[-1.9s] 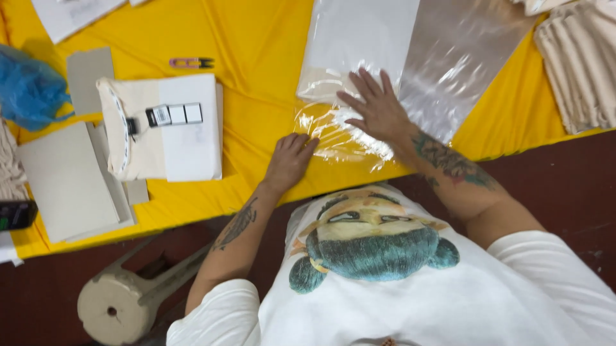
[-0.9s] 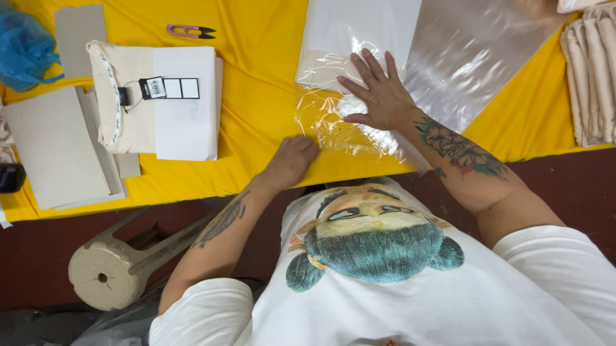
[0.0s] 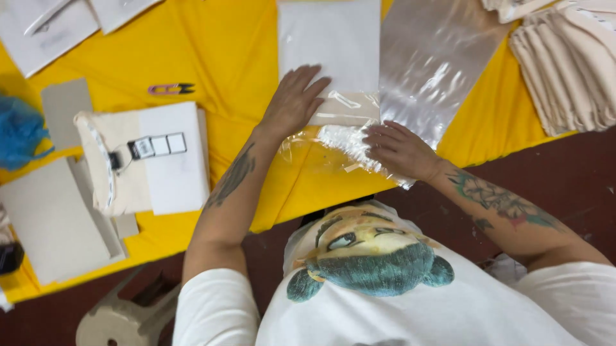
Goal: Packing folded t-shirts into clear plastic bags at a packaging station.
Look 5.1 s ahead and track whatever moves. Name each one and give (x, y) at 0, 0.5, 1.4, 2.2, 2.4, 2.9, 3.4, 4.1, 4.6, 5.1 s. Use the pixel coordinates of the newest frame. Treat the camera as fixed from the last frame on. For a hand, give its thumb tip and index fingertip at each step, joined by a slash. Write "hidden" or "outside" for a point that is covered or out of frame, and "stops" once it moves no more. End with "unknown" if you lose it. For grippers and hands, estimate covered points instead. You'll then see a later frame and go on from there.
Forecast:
folded cream t-shirt in clear bag: (329, 62) (334, 84) (335, 85) (336, 87) (336, 87) (333, 89) (328, 90) (332, 84) (326, 77) outside
left hand: (322, 98)/(330, 79) (375, 69)/(376, 45) (315, 174)/(316, 162) (300, 146)/(307, 142) (300, 144)/(306, 143) (297, 138)/(305, 142) (291, 122)/(293, 122) (289, 112)/(283, 108) (278, 121)/(283, 96) outside
right hand: (372, 156)/(372, 153) (385, 158)/(373, 145) (395, 144)/(387, 143) (402, 168)/(393, 148) (386, 159)/(377, 149) (395, 116)/(391, 121) (390, 107)/(390, 112) (395, 94)/(395, 102) (364, 59)/(372, 72) (267, 53)/(280, 60)

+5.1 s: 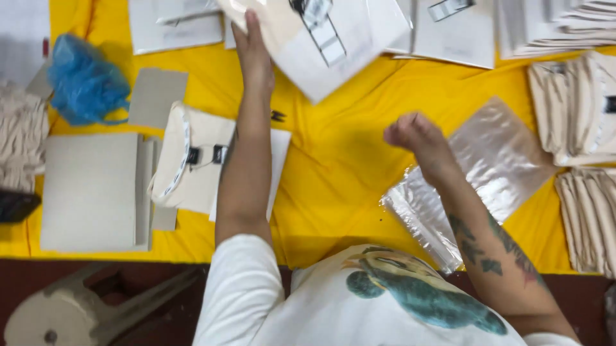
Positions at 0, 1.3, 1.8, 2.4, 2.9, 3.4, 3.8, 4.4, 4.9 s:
folded cream t-shirt in clear bag: (313, 34) (245, 41) stops
folded cream t-shirt with tags and white paper: (212, 163) (226, 165) (347, 200) (344, 195) (344, 195) (344, 195) (344, 195) (344, 195) (347, 203)
clear plastic bag: hidden hidden hidden (491, 184) (491, 184) (483, 188) (479, 189) (464, 192) (453, 196)
left hand: (249, 13)/(240, 2) (167, 169)/(165, 169) (305, 245)/(300, 248) (440, 210)/(433, 203) (465, 192)/(453, 191) (474, 197)/(454, 186) (438, 183)/(441, 187) (411, 161)/(416, 142) (356, 159)/(349, 152)
right hand: (398, 124)/(404, 132) (248, 172)/(265, 164) (391, 182)/(395, 174) (478, 201)/(469, 205) (496, 195)/(488, 202) (480, 193)/(473, 199) (500, 198)/(492, 199) (440, 179)/(444, 181) (430, 169)/(421, 165)

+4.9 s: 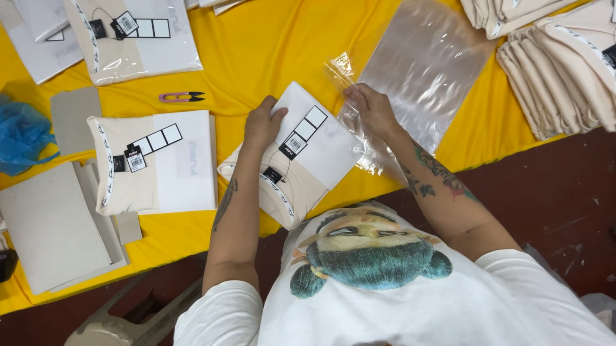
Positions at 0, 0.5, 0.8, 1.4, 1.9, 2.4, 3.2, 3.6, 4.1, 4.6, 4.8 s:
folded cream t-shirt with tags and white paper: (292, 156) (300, 145) (319, 159) (337, 161) stops
clear plastic bag: (385, 111) (378, 93) (344, 73) (344, 61) (371, 68) (387, 85) (372, 65) (321, 35) (332, 34) (341, 41) (341, 44)
left hand: (284, 109)/(278, 105) (260, 110)/(260, 110) (279, 128)/(278, 128) (300, 128)/(276, 110) (327, 95)/(317, 90) (334, 96)/(335, 96) (309, 57)/(305, 56) (288, 96)/(286, 97) (290, 108)/(287, 95) (291, 109)/(295, 101) (291, 103)/(295, 102)
right hand: (353, 92)/(345, 91) (347, 98)/(338, 88) (312, 119)/(300, 108) (304, 146)/(307, 108) (360, 91)/(356, 95) (389, 84)/(393, 88) (350, 97)/(337, 85) (343, 101)/(330, 84) (368, 90)/(371, 82) (382, 89)/(380, 89) (387, 96)/(390, 98)

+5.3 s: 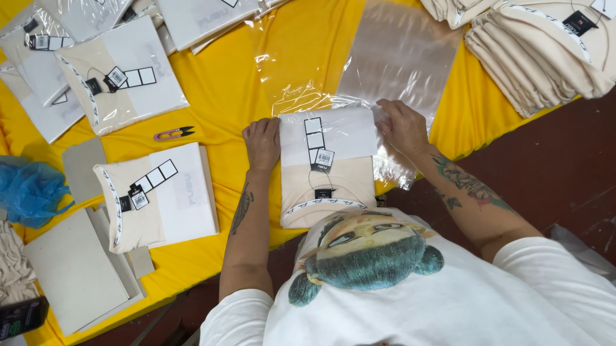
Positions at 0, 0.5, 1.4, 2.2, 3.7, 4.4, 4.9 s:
folded cream t-shirt with tags and white paper: (327, 166) (327, 166) (324, 163) (310, 147) (284, 99) (288, 103) (284, 113)
clear plastic bag: (310, 62) (316, 73) (320, 104) (313, 101) (287, 109) (293, 119) (290, 128)
left hand: (276, 126)/(279, 120) (277, 130)/(283, 123) (275, 167)/(268, 160) (300, 199)/(298, 190) (339, 166)/(337, 138) (326, 177)/(338, 166) (279, 206)/(278, 198)
right hand: (381, 121)/(379, 106) (376, 125)/(374, 126) (343, 158)/(347, 157) (309, 154)/(310, 152) (316, 195)/(322, 190) (335, 166)/(340, 157) (297, 180)/(280, 157)

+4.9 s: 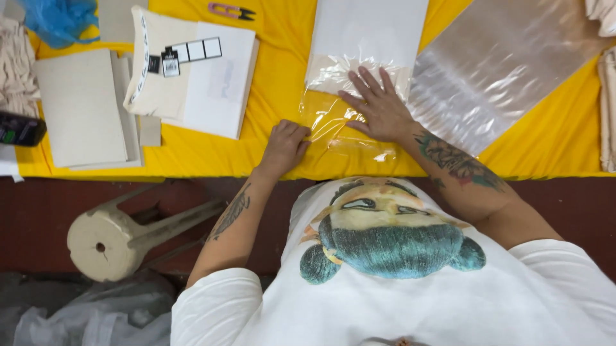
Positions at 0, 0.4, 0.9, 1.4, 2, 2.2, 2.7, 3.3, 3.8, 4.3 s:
folded cream t-shirt with tags and white paper: (365, 43) (365, 44) (361, 49) (365, 41) (357, 41) (362, 36) (358, 44) (373, 51) (370, 60) (373, 59)
clear plastic bag: (361, 65) (362, 64) (359, 73) (362, 65) (352, 66) (354, 61) (348, 70) (372, 74) (372, 82) (373, 79)
left hand: (307, 141)/(310, 134) (312, 140)/(312, 138) (296, 171)/(302, 166) (310, 148)/(309, 146) (308, 154)/(308, 155) (284, 199)/(279, 198) (222, 248)/(229, 215) (309, 139)/(323, 131) (389, 108)/(407, 102) (394, 93)/(400, 78)
right hand: (342, 124)/(336, 91) (344, 137)/(337, 101) (344, 141)/(333, 100) (343, 145)/(338, 106) (333, 143)/(334, 106) (330, 137)/(333, 100) (373, 140)/(360, 115) (413, 149)/(407, 149) (407, 147)/(398, 134) (402, 142)/(394, 126)

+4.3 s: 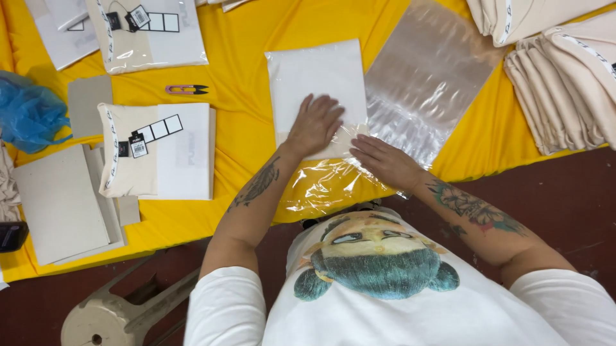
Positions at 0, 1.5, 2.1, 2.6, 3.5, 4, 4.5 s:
folded cream t-shirt with tags and white paper: (318, 99) (316, 104) (316, 106) (318, 112) outside (132, 26) (132, 26)
clear plastic bag: (321, 115) (316, 105) (315, 107) (317, 112) outside (132, 26) (132, 26)
folded cream t-shirt with tags and white paper: (156, 151) (156, 151) (156, 151) (156, 151) (156, 151) (161, 144) (174, 147)
left hand: (342, 123)/(345, 109) (278, 136)/(287, 141) (280, 136)/(283, 144) (270, 146)/(273, 119) (176, 9)/(163, 1) (121, 141)/(107, 142) (146, 172)/(134, 171)
right hand: (361, 164)/(349, 152) (370, 120)/(368, 122) (365, 115)/(370, 119) (355, 108)/(367, 116) (280, 11)/(262, 51) (219, 152)/(227, 152) (210, 153)/(232, 142)

